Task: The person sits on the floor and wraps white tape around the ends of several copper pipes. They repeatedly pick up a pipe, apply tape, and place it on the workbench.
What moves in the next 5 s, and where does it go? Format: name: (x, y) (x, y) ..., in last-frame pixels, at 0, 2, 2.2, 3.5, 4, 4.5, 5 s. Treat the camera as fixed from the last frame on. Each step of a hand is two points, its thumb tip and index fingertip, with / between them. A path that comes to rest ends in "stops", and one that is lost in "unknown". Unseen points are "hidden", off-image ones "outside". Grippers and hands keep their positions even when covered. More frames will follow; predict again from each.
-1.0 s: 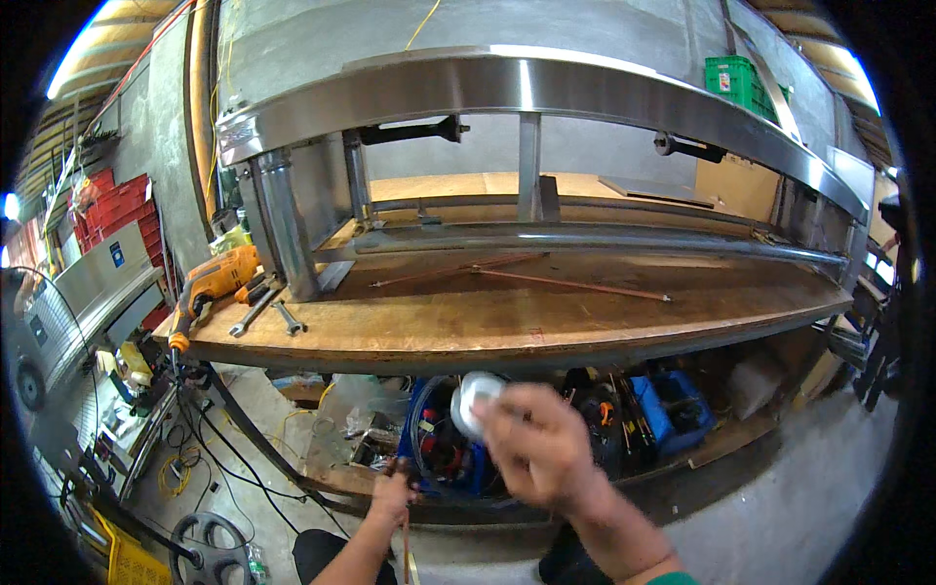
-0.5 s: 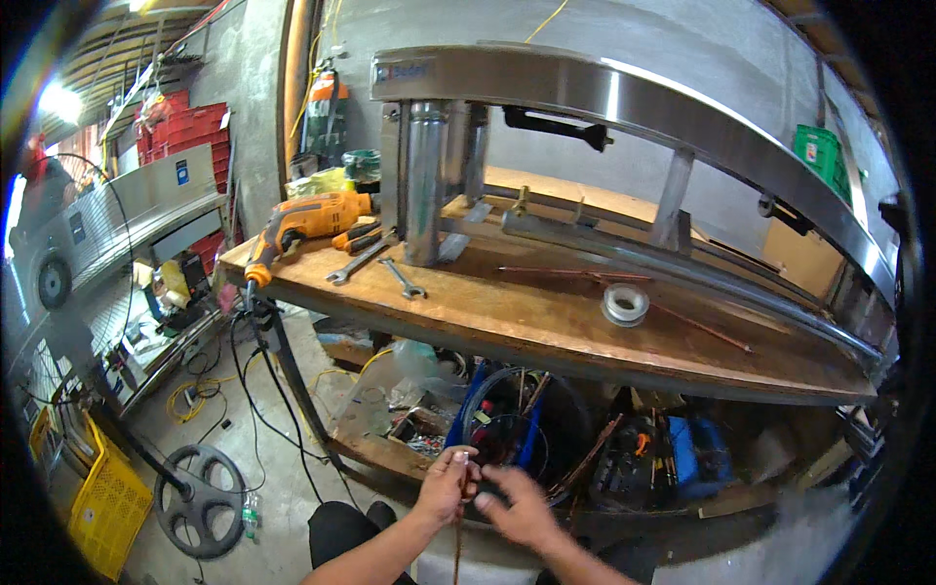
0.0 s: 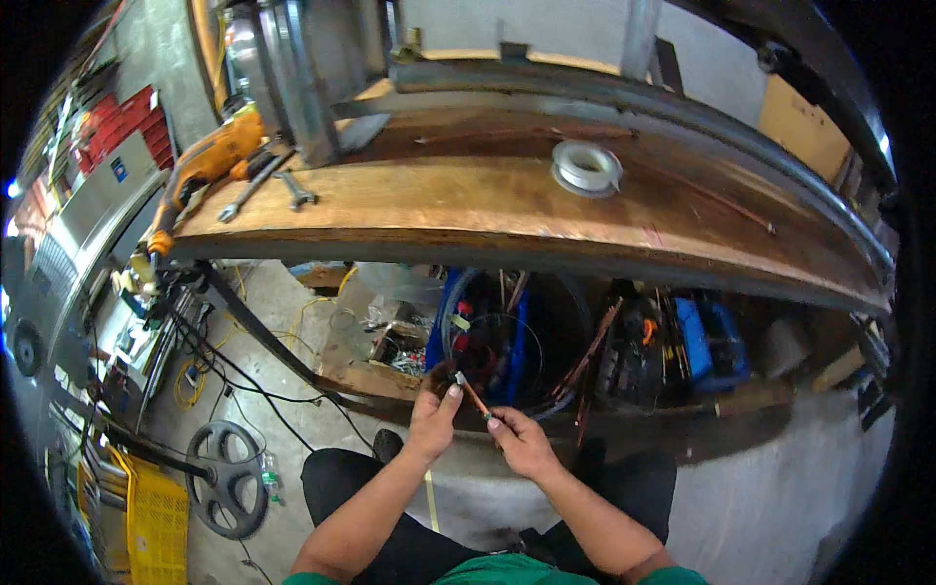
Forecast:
copper pipe with end nuts: (481, 407) (545, 463) (550, 460) (558, 453) (563, 456) (635, 546) (678, 529)
left hand: (456, 389)/(456, 372) (468, 441)/(469, 432) (474, 431)/(470, 426) (482, 420)/(478, 439) (489, 463)/(477, 434) (531, 567)/(518, 540) (518, 583)/(478, 555)
right hand: (488, 423)/(486, 418) (485, 448)/(486, 425) (488, 443)/(489, 423) (492, 439)/(494, 429) (490, 449)/(494, 446) (556, 564)/(561, 572) (552, 577)/(565, 557)

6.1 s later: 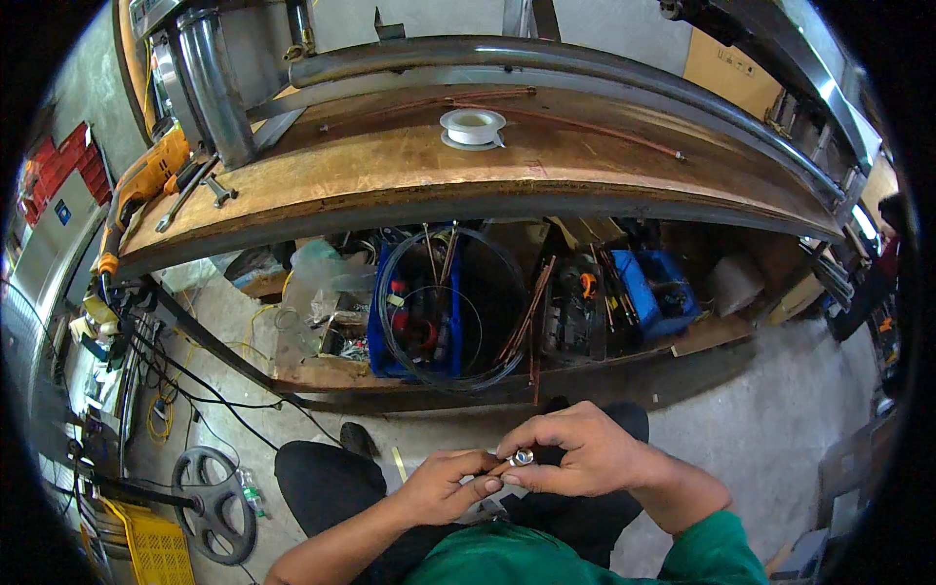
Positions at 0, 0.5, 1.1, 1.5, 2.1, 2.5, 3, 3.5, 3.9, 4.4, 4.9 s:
white tape roll: (472, 129) (472, 129) (472, 129) (472, 129) (472, 129) (472, 129) (472, 129) (472, 129) (472, 129) (465, 174) (457, 325)
copper pipe with end nuts: (494, 472) (477, 427) (412, 173) (356, 136) stops
copper pipe with end nuts: hidden hidden hidden hidden (539, 352) (496, 367) (464, 445) (414, 383) (356, 387) (380, 335) (382, 398)
left hand: (499, 484)/(507, 468) (465, 456)/(469, 458) (288, 219)/(296, 189) (400, 160)/(401, 140) (551, 400)/(541, 398) (474, 385)/(473, 394) (405, 477)/(393, 474) (334, 285)/(366, 292) (310, 301)/(343, 293) (353, 328)/(375, 308) (439, 362)/(432, 323)
right hand: (513, 481)/(505, 457) (469, 465)/(462, 445) (478, 431)/(474, 424) (473, 450)/(471, 435) (468, 498)/(454, 484) (477, 462)/(476, 442) (474, 453)/(472, 434) (435, 446)/(423, 442) (514, 178)/(480, 140) (491, 210)/(486, 180) (466, 357)/(481, 330)

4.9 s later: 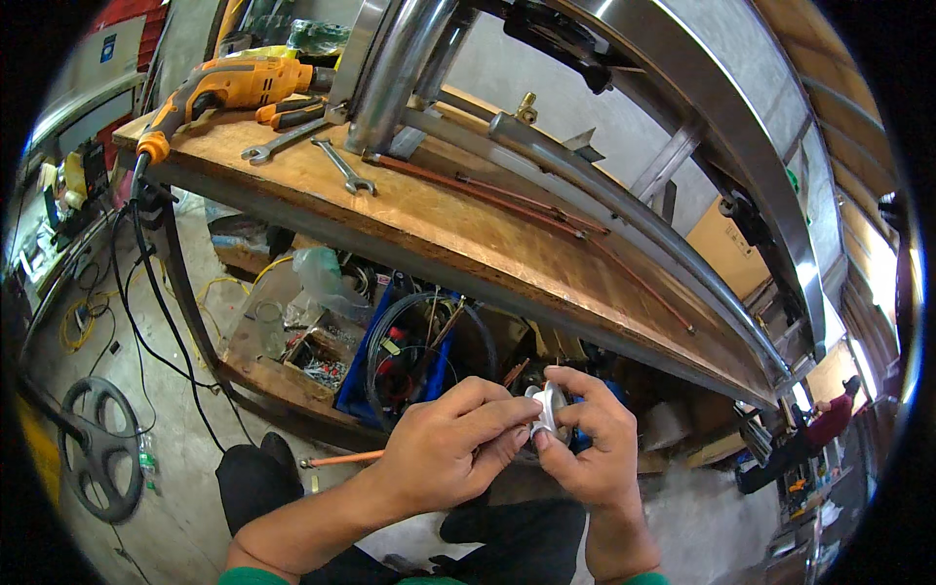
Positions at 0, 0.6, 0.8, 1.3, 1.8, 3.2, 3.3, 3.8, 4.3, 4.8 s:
white tape roll: (547, 414) (551, 411) (549, 405) (542, 404) (552, 419) (540, 406) (540, 406) (535, 407) (529, 413) (522, 412)
copper pipe with end nuts: (409, 449) (404, 442) (404, 441) (408, 437) (412, 444) (419, 439) (424, 436) (415, 432) (435, 444) (472, 444)
left hand: (520, 439)/(531, 407) (514, 434)/(523, 393) (514, 431)/(521, 388) (506, 407)/(508, 377) (515, 422)/(517, 395) (515, 416)/(509, 388) (514, 418)/(512, 391) (515, 414)/(506, 400) (513, 415)/(515, 387) (517, 413)/(517, 365)
right hand: (536, 439)/(553, 421) (511, 444)/(542, 407) (514, 442)/(535, 408) (514, 431)/(529, 406) (525, 428)/(539, 408) (515, 415)/(521, 403) (518, 416)/(521, 404) (513, 420)/(515, 412) (514, 425)/(509, 409) (513, 432)/(501, 411)

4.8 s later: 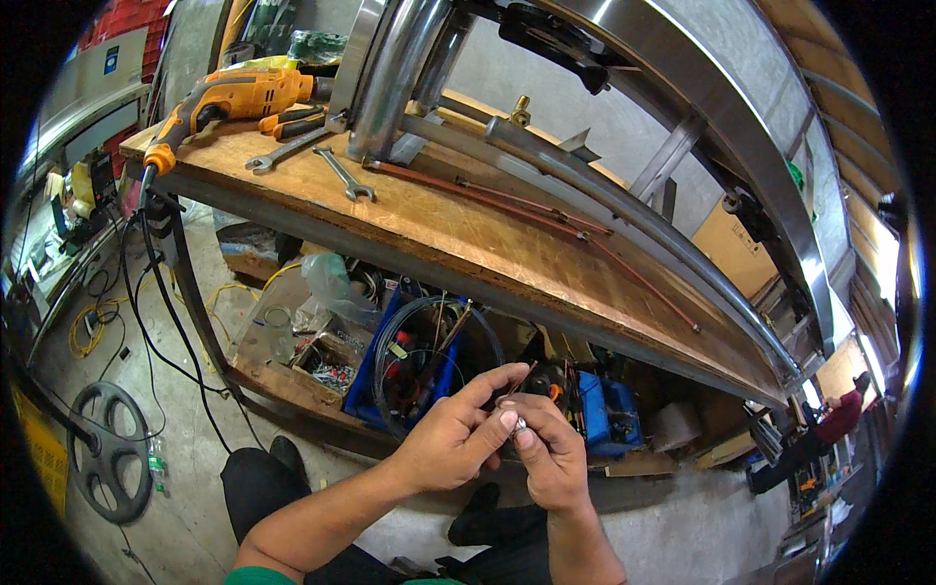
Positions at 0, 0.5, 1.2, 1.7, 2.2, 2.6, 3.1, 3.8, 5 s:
white tape roll: (524, 414) (542, 413) (537, 415) (542, 429) (538, 417) (533, 424) stops
copper pipe with end nuts: (475, 446) (438, 449) (429, 451) (472, 443) (492, 436) (493, 447) (473, 463) (476, 456) (439, 454)
left hand: (517, 414)/(519, 367) (521, 446)/(534, 411) (521, 433)/(524, 408) (518, 429)/(521, 408) (516, 432)/(526, 412) (510, 431)/(521, 421) (512, 430)/(518, 434) (521, 453)/(509, 442) (522, 436)/(510, 425)
right hand: (514, 433)/(503, 413) (533, 428)/(532, 412) (524, 422)/(528, 401) (522, 427)/(527, 399) (528, 424)/(525, 403) (522, 431)/(515, 405) (517, 444)/(516, 422) (523, 444)/(525, 427) (525, 432)/(522, 407)

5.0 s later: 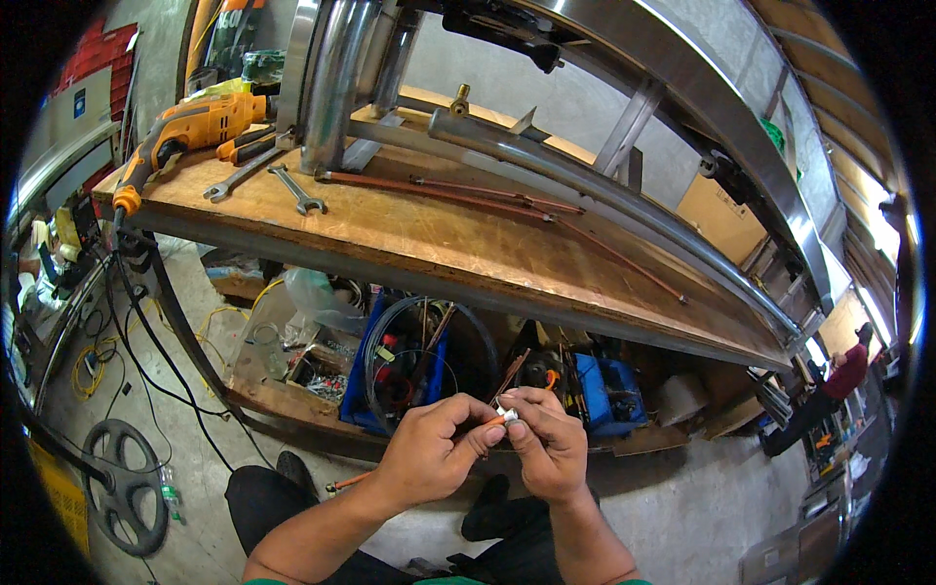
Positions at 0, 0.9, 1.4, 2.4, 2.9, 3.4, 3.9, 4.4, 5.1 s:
white tape roll: (512, 414) (514, 400) (520, 405) (513, 403) (513, 399) (511, 398) stops
copper pipe with end nuts: (421, 455) (428, 441) (452, 450) (460, 453) (457, 444) (449, 456) (448, 455) (453, 444) (452, 445)
left hand: (502, 430)/(490, 419) (503, 432)/(488, 420) (507, 436)/(494, 430) (499, 432)/(492, 439) (501, 424)/(492, 424) (503, 424)/(495, 433) (491, 415)/(489, 434) (491, 418)/(491, 422) (486, 413)/(488, 424)

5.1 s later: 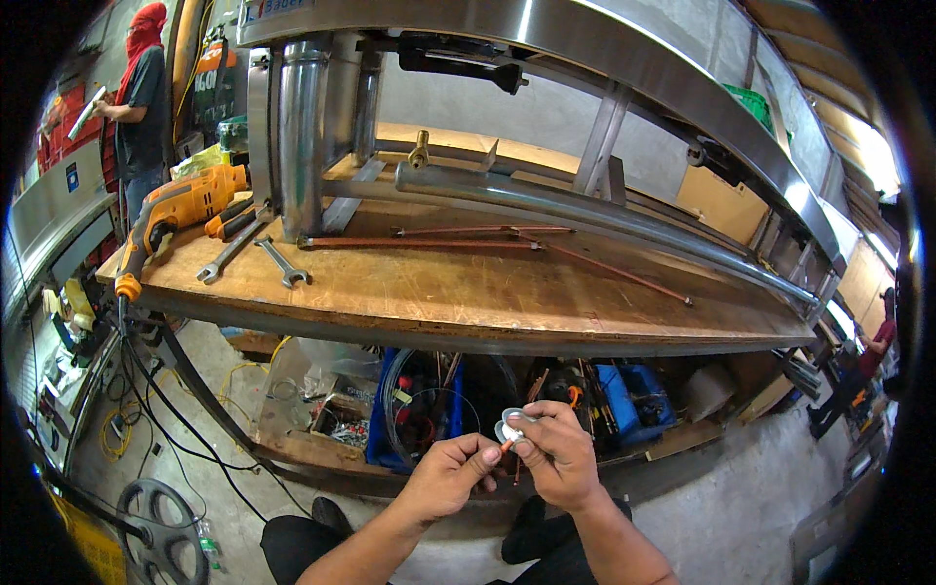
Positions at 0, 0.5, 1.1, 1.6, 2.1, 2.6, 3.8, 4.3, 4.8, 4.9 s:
white tape roll: (515, 429) (521, 428) (521, 426) (519, 427) (518, 429) (526, 429) (519, 436) (510, 437) (500, 467) (499, 474)
copper pipe with end nuts: (468, 483) (469, 480) (470, 481) (464, 490) (454, 509) (462, 495) (463, 495) (467, 480) (463, 490) (464, 497)
left hand: (498, 450)/(503, 459) (504, 455)/(502, 456) (504, 453)/(504, 456) (510, 460)/(503, 458) (506, 451)/(507, 464) (503, 453)/(505, 468) (505, 452)/(506, 462) (503, 450)/(489, 444) (491, 475)/(484, 477) (490, 482)/(484, 485)
right hand: (513, 445)/(508, 423) (516, 443)/(512, 423) (516, 443)/(514, 421) (517, 445)/(515, 424) (517, 445)/(516, 425) (522, 448)/(519, 427) (516, 453)/(514, 434) (513, 456)/(508, 433) (496, 482)/(490, 465) (492, 493)/(487, 477)

